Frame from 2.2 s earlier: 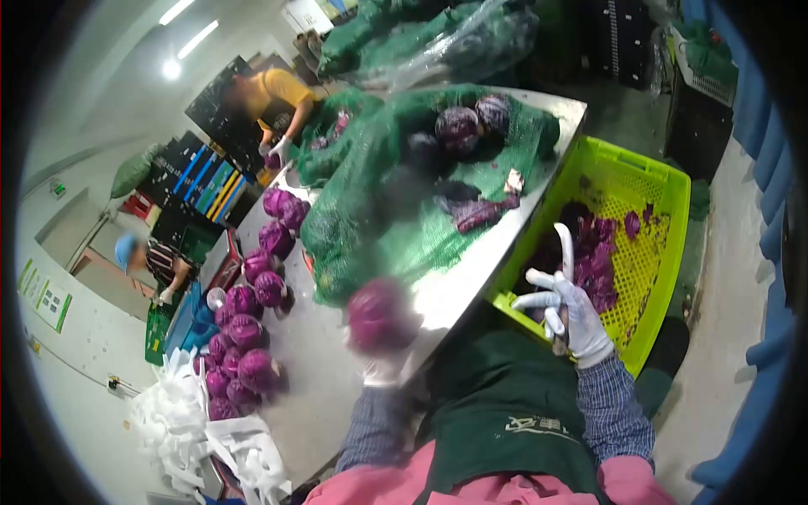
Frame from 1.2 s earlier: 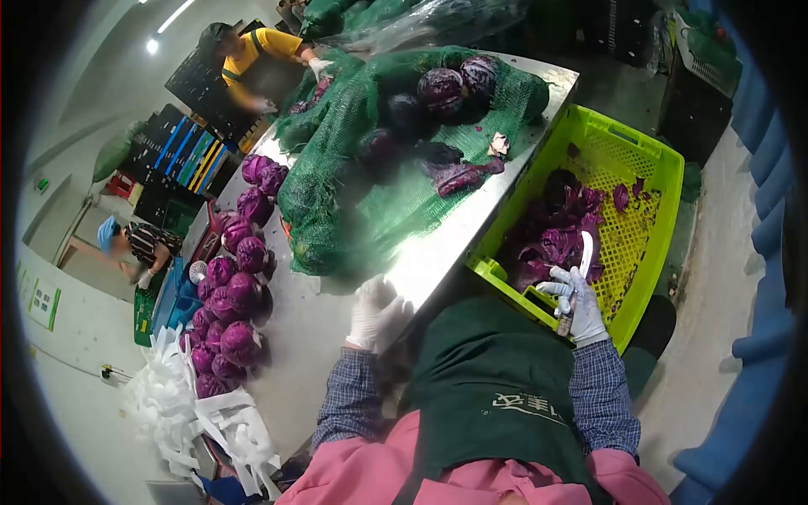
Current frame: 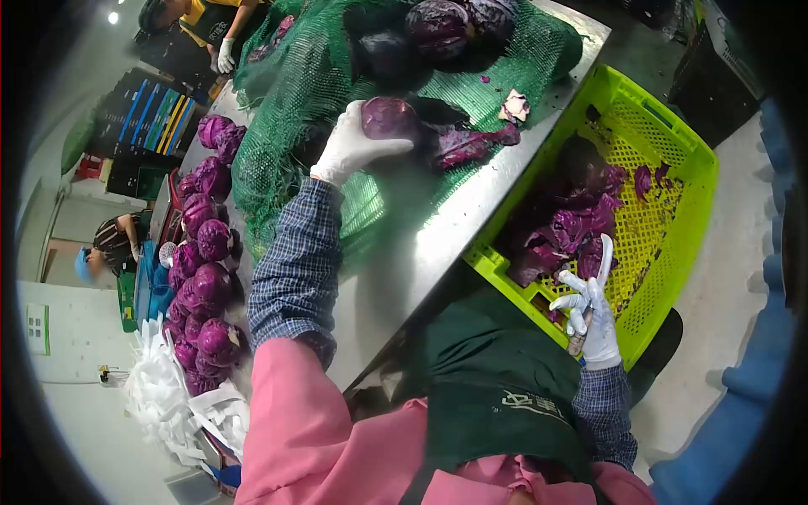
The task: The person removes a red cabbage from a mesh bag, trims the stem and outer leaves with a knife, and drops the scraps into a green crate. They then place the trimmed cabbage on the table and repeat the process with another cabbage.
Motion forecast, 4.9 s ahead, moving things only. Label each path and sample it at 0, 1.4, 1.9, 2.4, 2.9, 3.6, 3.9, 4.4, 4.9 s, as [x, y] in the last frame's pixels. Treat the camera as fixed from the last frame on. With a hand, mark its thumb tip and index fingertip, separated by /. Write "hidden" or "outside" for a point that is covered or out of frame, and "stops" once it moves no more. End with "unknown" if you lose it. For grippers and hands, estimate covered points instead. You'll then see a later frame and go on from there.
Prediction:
red cabbage: [389, 124] [448, 206] [410, 220] [444, 217] [460, 205] [443, 221] [443, 215] [436, 219] [453, 212]
curved knife: [603, 270] [477, 151] [457, 187] [512, 191] [466, 169] [512, 160] [427, 148] [504, 191] [528, 190]
left hand: [404, 143]/[367, 106] [467, 231]/[401, 170] [407, 228]/[376, 178] [458, 243]/[404, 176] [474, 232]/[426, 173] [452, 251]/[411, 186] [448, 252]/[418, 173] [458, 250]/[406, 183] [474, 240]/[416, 175]
right hand: [597, 278]/[566, 278] [483, 185]/[482, 185] [451, 225]/[454, 221] [513, 215]/[521, 177] [480, 191]/[478, 177] [497, 177]/[510, 157] [447, 172]/[462, 164] [490, 242]/[507, 200] [525, 223]/[532, 205]

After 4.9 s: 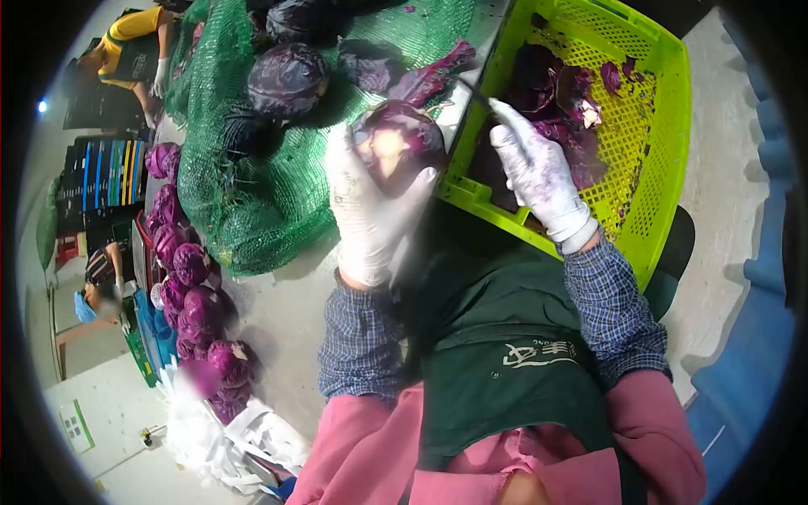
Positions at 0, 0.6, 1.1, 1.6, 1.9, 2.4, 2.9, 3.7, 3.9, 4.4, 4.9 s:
red cabbage: [398, 144] [405, 155] [390, 169] [372, 169] [379, 167] [353, 149] [338, 145] [393, 136] [391, 132] [387, 123] [375, 126]
curved knife: [482, 100] [432, 121] [418, 108] [519, 72] [407, 111] [553, 82] [482, 120] [415, 75] [402, 82] [434, 64] [407, 96]
left hand: [435, 170]/[347, 118] [438, 183]/[354, 128] [419, 203]/[344, 137] [390, 203]/[322, 151] [398, 204]/[330, 142] [351, 161]/[322, 139] [305, 150]/[321, 133] [423, 166]/[339, 116] [432, 157]/[350, 111] [424, 143]/[361, 100] [420, 149]/[342, 106]
right hand: [489, 136]/[494, 116] [439, 141]/[447, 133] [403, 135]/[414, 126] [503, 103]/[511, 110] [409, 134]/[417, 106] [510, 107]/[546, 62] [458, 155]/[455, 156] [404, 101]/[413, 81] [394, 127]/[403, 75] [421, 96]/[419, 78] [425, 125]/[434, 87]

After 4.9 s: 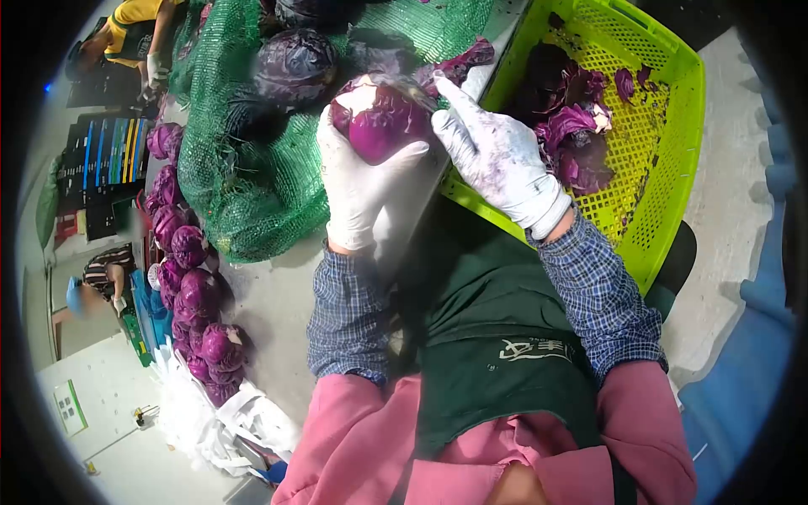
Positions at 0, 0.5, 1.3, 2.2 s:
red cabbage: [381, 121] [399, 111] [384, 152] [399, 150]
curved knife: [417, 92] [414, 68] [478, 98] [423, 97]
left hand: [427, 148]/[348, 97] [438, 154]/[356, 80] [430, 187]/[334, 122] [432, 191]/[354, 120]
right hand: [433, 124]/[445, 84] [433, 81]/[443, 78] [466, 125]/[476, 109] [415, 152]/[437, 88]

